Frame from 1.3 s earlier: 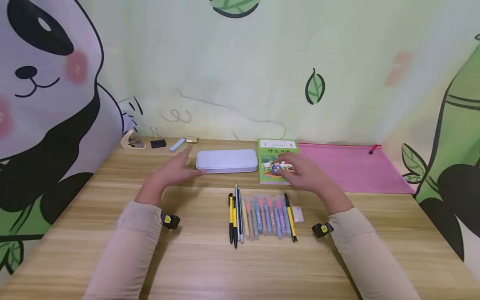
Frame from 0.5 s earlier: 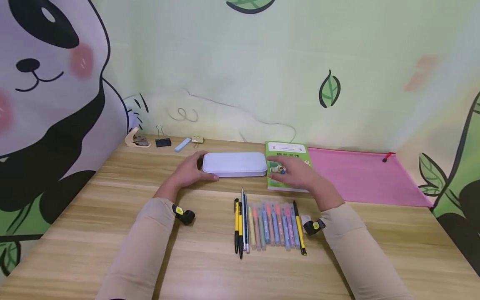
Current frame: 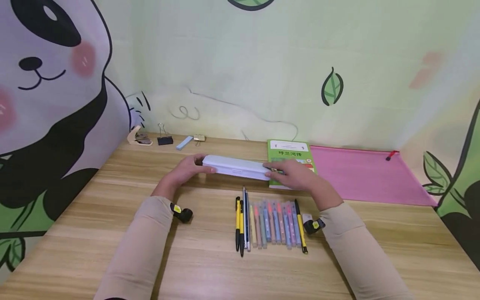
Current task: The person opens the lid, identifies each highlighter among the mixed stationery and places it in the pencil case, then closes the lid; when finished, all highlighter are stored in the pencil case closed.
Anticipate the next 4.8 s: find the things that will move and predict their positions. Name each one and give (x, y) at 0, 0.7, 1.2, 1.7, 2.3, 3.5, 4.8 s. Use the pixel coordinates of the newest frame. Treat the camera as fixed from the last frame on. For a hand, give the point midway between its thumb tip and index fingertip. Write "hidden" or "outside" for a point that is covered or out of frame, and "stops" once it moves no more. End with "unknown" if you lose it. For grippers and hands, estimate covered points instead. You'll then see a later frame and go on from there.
yellow highlighter: (253, 226) (253, 226) (253, 226) (253, 226) (253, 226) (248, 230) (224, 161)
right hand: (259, 168) (265, 159) (267, 157) (265, 171) (248, 195) (249, 213) (231, 159)

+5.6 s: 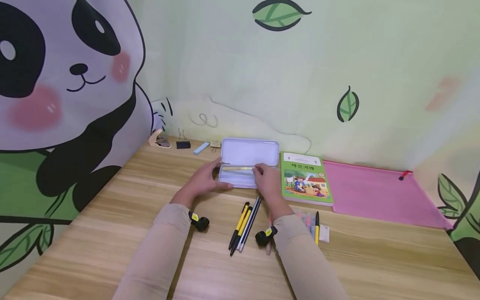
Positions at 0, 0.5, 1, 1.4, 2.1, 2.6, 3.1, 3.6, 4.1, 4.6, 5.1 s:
coral pink highlighter: (273, 233) (273, 233) (273, 233) (273, 233) (273, 233) (273, 233) (274, 235) (271, 233) (273, 231) (269, 229) (268, 222)
right hand: (250, 165) (251, 167) (251, 167) (251, 167) (243, 160) (265, 204) (266, 212) (267, 213) (267, 210) (267, 207) (271, 203)

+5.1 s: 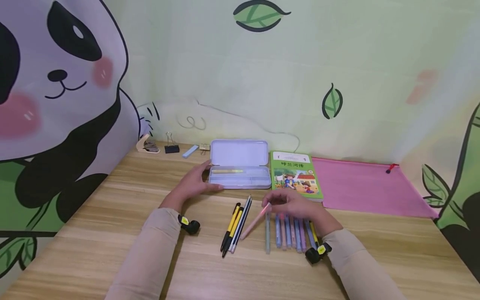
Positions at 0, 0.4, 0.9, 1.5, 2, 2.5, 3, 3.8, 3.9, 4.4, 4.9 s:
coral pink highlighter: (256, 221) (254, 197) (230, 164) (231, 173) (232, 173) (232, 173) (231, 174) stops
right hand: (261, 203) (265, 184) (243, 160) (243, 169) (246, 170) (246, 171) (244, 170) (237, 166) (231, 169) (254, 206) (262, 214)

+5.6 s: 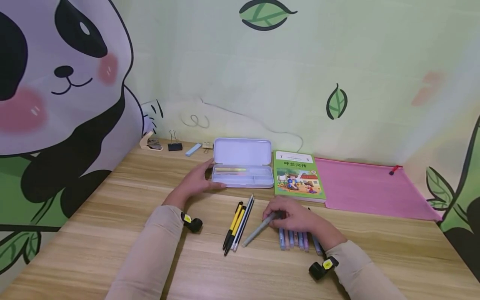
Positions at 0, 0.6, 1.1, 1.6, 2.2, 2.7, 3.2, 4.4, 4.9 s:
gray-green highlighter: (259, 229) (254, 225) (257, 208) (256, 184) (231, 166) (232, 169) stops
right hand: (262, 216) (262, 213) (267, 195) (266, 180) (244, 160) (245, 163) (248, 167) (245, 171) (241, 168)

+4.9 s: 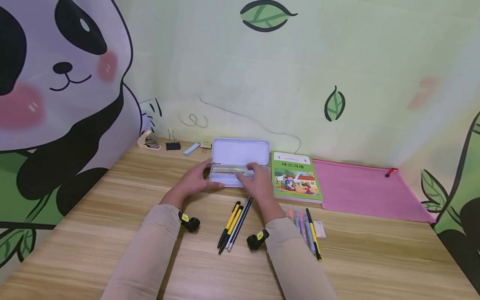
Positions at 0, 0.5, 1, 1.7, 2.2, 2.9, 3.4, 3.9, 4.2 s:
blue highlighter: (278, 233) (278, 233) (278, 233) (269, 231) (258, 223) (262, 212) (257, 181) (227, 176) (228, 176)
right hand: (239, 168) (232, 174) (269, 203) (267, 210) (268, 211) (270, 199) (268, 174) (237, 171) (240, 171)

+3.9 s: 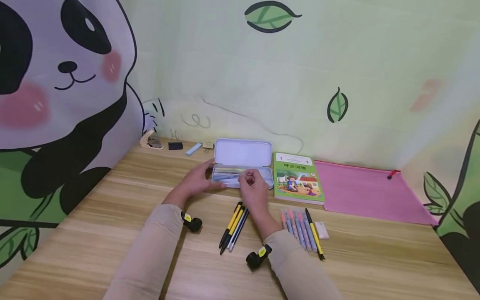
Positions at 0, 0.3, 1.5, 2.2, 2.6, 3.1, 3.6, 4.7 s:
right hand: (239, 172) (242, 171) (244, 173) (244, 172) (240, 180) (240, 201) (275, 208) (272, 211)

